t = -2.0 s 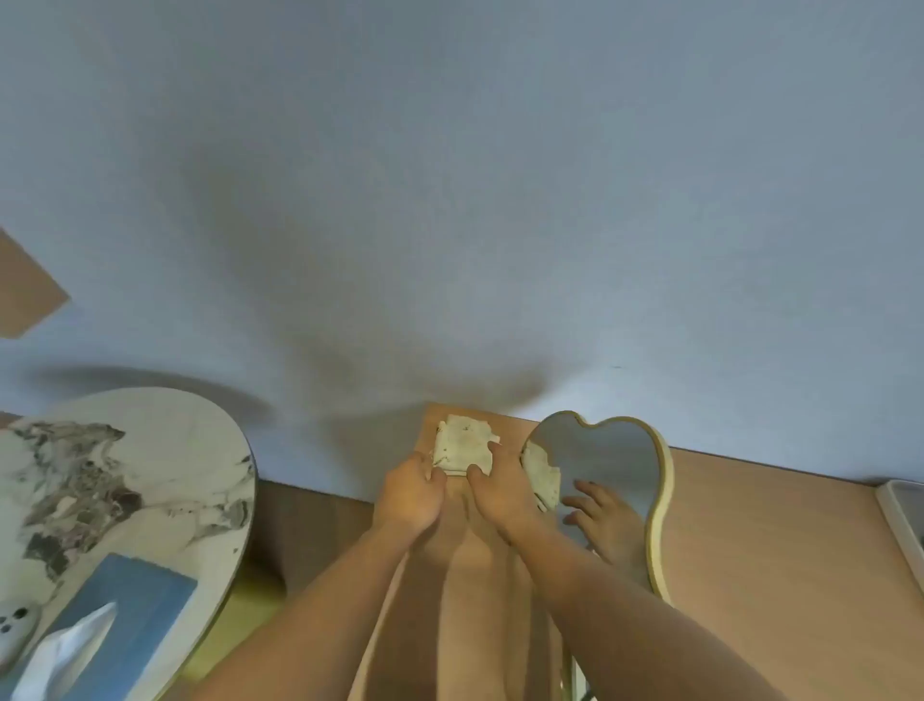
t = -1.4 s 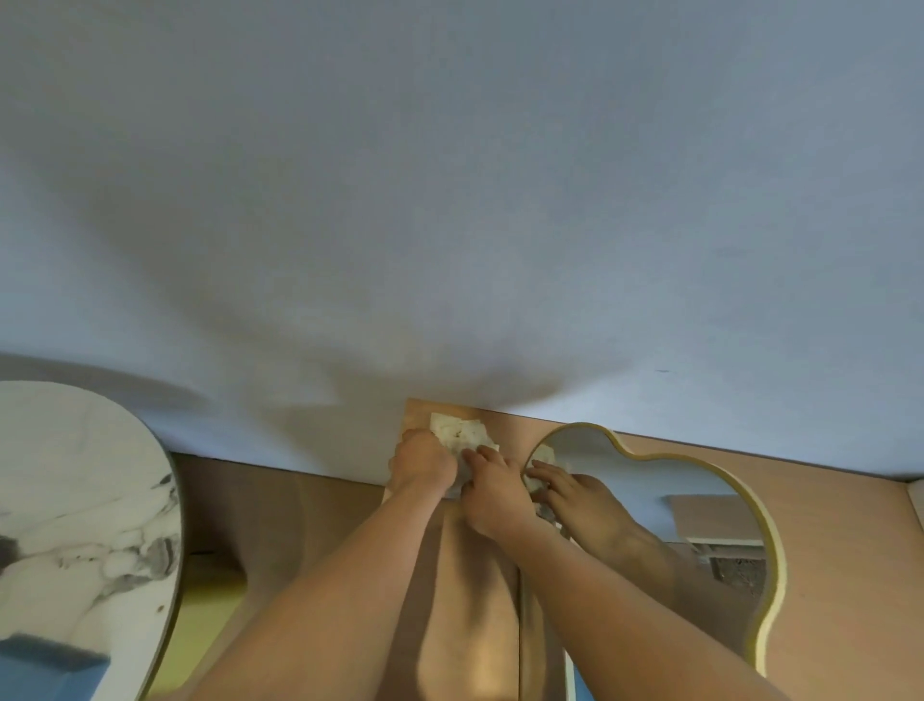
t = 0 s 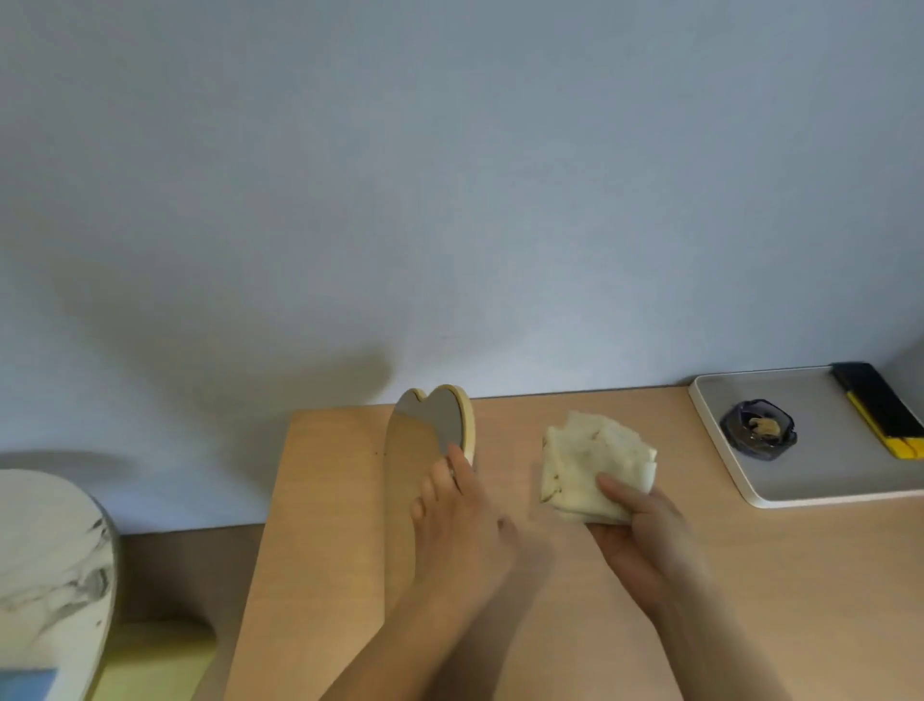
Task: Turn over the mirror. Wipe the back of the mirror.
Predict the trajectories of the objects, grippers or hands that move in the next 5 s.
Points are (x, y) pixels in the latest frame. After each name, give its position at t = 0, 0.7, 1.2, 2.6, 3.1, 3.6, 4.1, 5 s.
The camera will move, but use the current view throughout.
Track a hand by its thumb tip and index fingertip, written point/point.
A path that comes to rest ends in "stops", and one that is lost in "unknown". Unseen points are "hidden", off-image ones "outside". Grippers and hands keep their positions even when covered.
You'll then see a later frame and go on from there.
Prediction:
pale cream rag: (595, 467) (494, 540) (304, 596) (394, 598) (285, 458) (397, 464) (343, 456) (365, 529)
cloud-shaped wooden mirror: (427, 491) (382, 523) (321, 521) (314, 543) (315, 546) (310, 545) stops
left hand: (503, 510)/(453, 448) (397, 519)/(363, 432) (288, 561)/(265, 475) (271, 568)/(247, 484) (267, 563)/(245, 477) (254, 571)/(234, 486) (249, 573)/(231, 487) (261, 563)/(239, 481)
right hand: (592, 480)/(585, 458) (496, 557)/(490, 518) (325, 630)/(291, 572) (418, 585)/(386, 571) (338, 467)/(278, 451) (417, 460)/(379, 436) (387, 472)/(337, 442) (396, 551)/(357, 516)

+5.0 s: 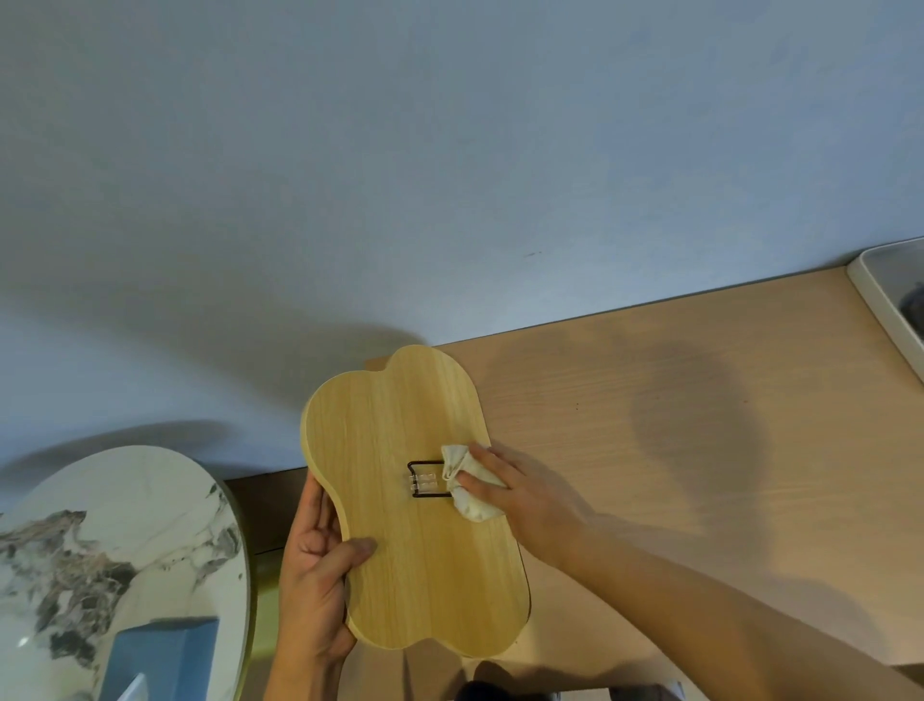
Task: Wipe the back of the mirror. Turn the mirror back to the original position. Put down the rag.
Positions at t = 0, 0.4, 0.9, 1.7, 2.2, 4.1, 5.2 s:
pale cream rag: (471, 483) (482, 452) (496, 485) (545, 537) (618, 517) (540, 551) (428, 384)
cloud-shaped wooden mirror: (416, 502) (418, 500) (425, 498) (453, 495) (512, 473) (644, 401) (644, 401)
left hand: (376, 545)/(332, 459) (379, 543)/(335, 455) (386, 539)/(341, 449) (449, 521)/(396, 422) (537, 490)/(510, 380) outside/(557, 535) (415, 390)/(396, 379)
right hand: (507, 501)/(460, 471) (517, 463)/(483, 430) (531, 501)/(485, 471) (490, 489)/(476, 446) (565, 465)/(565, 430) (554, 537)/(517, 498) (442, 396)/(453, 381)

